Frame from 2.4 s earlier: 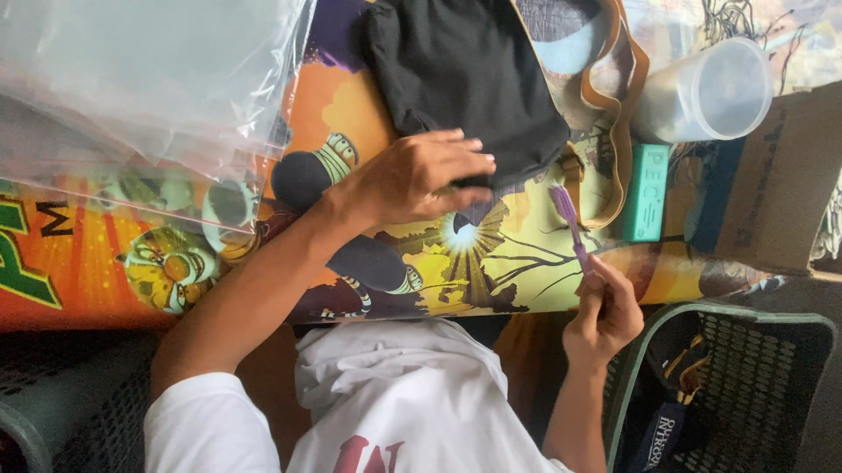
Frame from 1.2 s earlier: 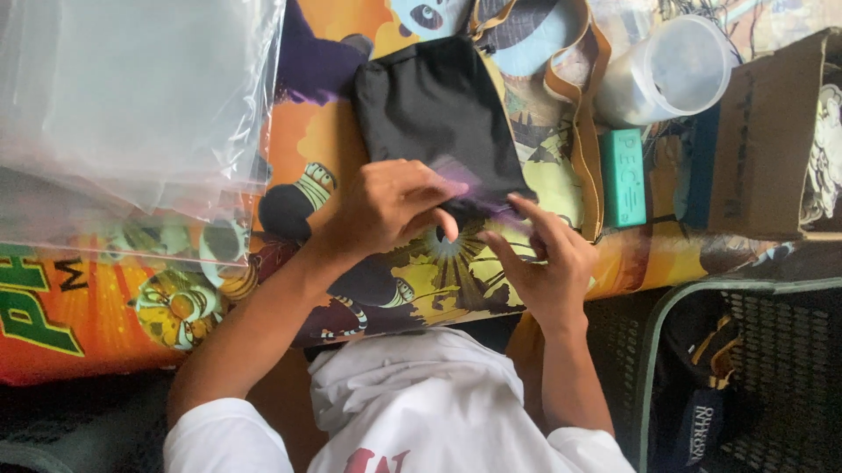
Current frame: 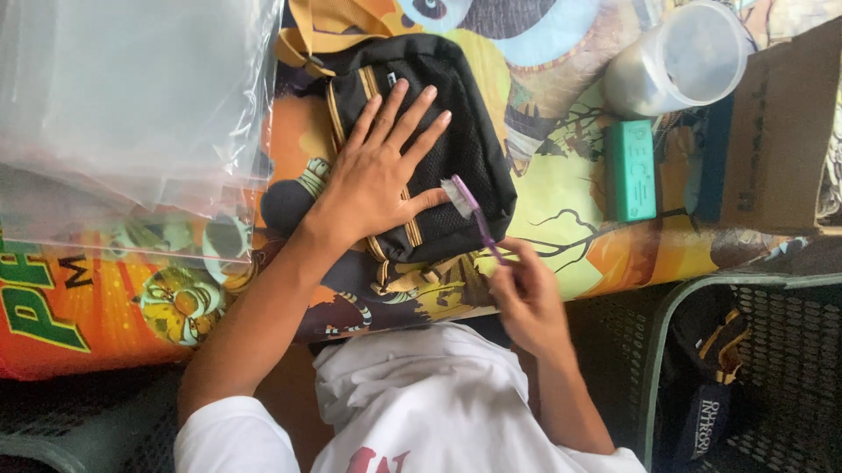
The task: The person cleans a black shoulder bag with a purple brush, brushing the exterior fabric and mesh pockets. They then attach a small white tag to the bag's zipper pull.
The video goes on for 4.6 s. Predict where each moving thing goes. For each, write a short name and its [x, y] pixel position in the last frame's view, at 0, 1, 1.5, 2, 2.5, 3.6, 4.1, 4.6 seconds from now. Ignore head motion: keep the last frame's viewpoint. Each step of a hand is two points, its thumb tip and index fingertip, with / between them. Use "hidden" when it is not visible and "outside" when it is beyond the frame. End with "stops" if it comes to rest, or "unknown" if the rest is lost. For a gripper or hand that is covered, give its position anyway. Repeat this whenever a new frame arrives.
black shoulder bag with tan strap: [421, 147] [429, 197] [422, 182] [427, 181] [428, 181] [447, 224] stops
purple toothbrush: [478, 221] [489, 148] [520, 154] [456, 176] [521, 151] [504, 192] [495, 227] [602, 175]
left hand: [451, 192]/[450, 112] [433, 243]/[427, 192] [414, 234]/[395, 124] [404, 252]/[394, 89] [405, 252]/[398, 89] [359, 179]/[340, 160] [536, 183]/[523, 155] [836, 58]/[832, 9]
right hand: [494, 271]/[491, 248] [522, 162]/[518, 161] [546, 170]/[544, 170] [493, 189]/[478, 180] [548, 180]/[537, 172] [548, 220]/[540, 196] [586, 243]/[594, 220] [791, 123]/outside

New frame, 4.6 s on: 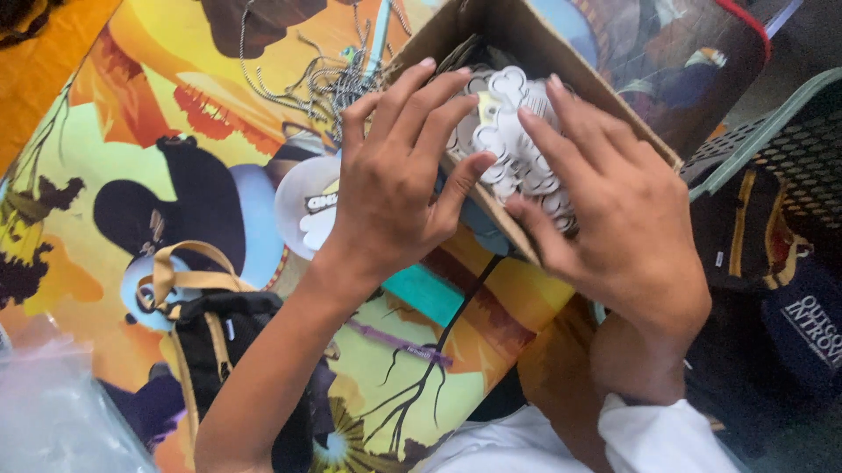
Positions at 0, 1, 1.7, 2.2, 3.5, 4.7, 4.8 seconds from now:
white skull-and-crossbones tag: [520, 131] [545, 130] [427, 51] [393, 55] [398, 92] [258, 75] [258, 76]
thin tag string with pin: hidden hidden hidden hidden [573, 167] [276, 49] [277, 50]
left hand: [491, 150]/[477, 103] [512, 152]/[517, 81] [438, 66]/[447, 48] [402, 49]/[398, 20] [394, 82]/[391, 131] [259, 65]/[275, 43] [270, 66]/[275, 45]
right hand: [507, 198]/[524, 112] [547, 156]/[553, 138] [542, 133]/[553, 96] [515, 143]/[515, 110] [629, 154]/[646, 170] [276, 52]/[282, 58] [279, 48]/[283, 55]

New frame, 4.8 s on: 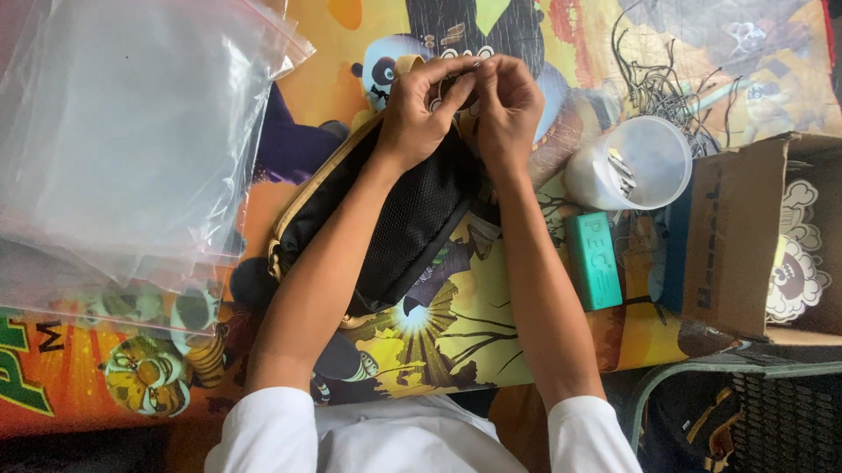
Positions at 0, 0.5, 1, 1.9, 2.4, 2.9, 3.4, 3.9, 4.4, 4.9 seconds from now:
white skull-and-crossbones tag: [458, 81] [458, 79] [454, 79] [449, 75] [460, 71] [469, 62] [478, 61] [480, 61] [478, 63] [471, 61]
left hand: [476, 78]/[484, 61] [472, 75]/[477, 66] [468, 71]/[470, 67] [446, 63]/[439, 42] [463, 72]/[465, 49] [461, 77]/[460, 42] [468, 80]/[475, 60] [469, 79]/[476, 59] [464, 82]/[484, 71] [441, 74]/[467, 61]
right hand: [486, 64]/[480, 70] [482, 70]/[471, 80] [474, 68]/[465, 83] [471, 72]/[467, 76] [482, 70]/[479, 70] [483, 69]/[479, 77] [490, 68]/[484, 74] [489, 68]/[485, 69] [486, 70]/[504, 47] [480, 72]/[480, 67]

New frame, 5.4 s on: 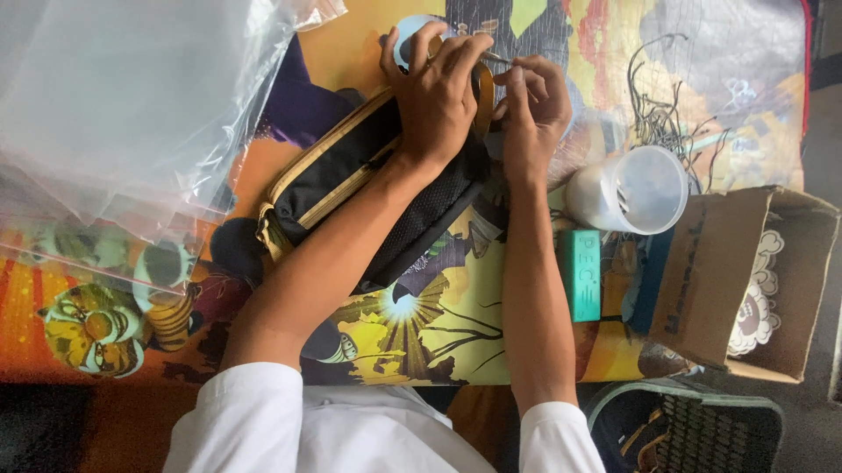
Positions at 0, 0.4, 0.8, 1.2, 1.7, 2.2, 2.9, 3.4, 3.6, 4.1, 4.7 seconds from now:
white skull-and-crossbones tag: [489, 56] [474, 31] [479, 27] [489, 28] [506, 42] [500, 35] [491, 45] [497, 50] [496, 47] [494, 51] [489, 47]
left hand: [456, 57]/[488, 45] [442, 60]/[474, 37] [453, 37]/[467, 28] [465, 36]/[473, 28] [485, 50]/[495, 41] [480, 45]/[492, 20] [493, 70]/[509, 55] [509, 92]/[536, 44] [506, 86]/[530, 62] [508, 77]/[507, 69] [501, 68]/[499, 70]
right hand: [513, 72]/[513, 68] [509, 77]/[512, 75] [479, 94]/[480, 93] [481, 89]/[483, 86] [475, 94]/[475, 82] [485, 85]/[477, 82] [518, 72]/[507, 82] [516, 75]/[497, 81] [510, 78]/[498, 95] [533, 72]/[518, 70] [501, 83]/[504, 57]

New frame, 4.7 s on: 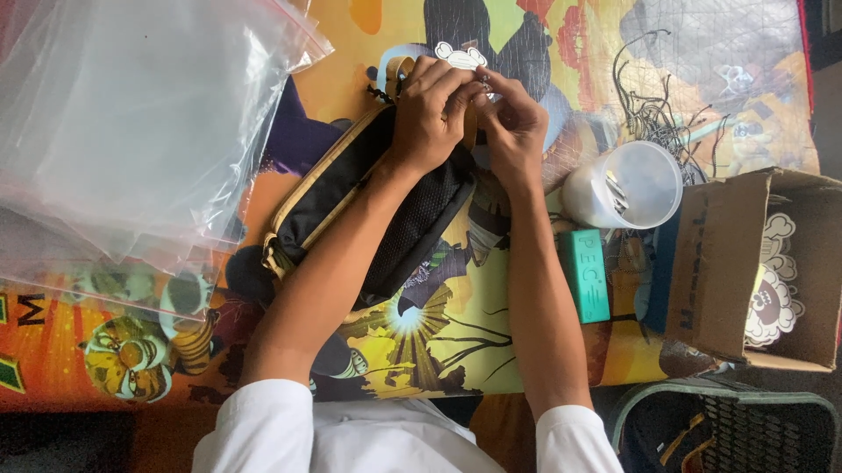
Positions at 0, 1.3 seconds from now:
black shoulder bag with tan strap: [372, 209] [353, 224]
left hand: [475, 82]/[475, 84] [356, 205]/[354, 178]
right hand: [480, 96]/[480, 71] [403, 212]/[403, 204]

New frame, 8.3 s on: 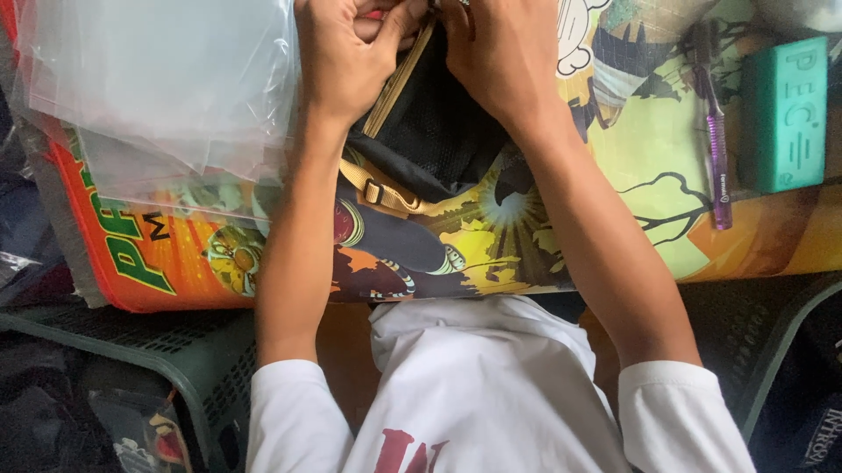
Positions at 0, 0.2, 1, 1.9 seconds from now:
black shoulder bag with tan strap: [432, 112] [430, 112] [431, 109] [427, 84]
white skull-and-crossbones tag: [571, 26] [571, 26] [571, 26] [486, 114]
thin tag string with pin: [432, 7] [429, 2] outside [448, 28]
left hand: outside/[416, 13] outside/[404, 12] outside [433, 25]/[437, 15]

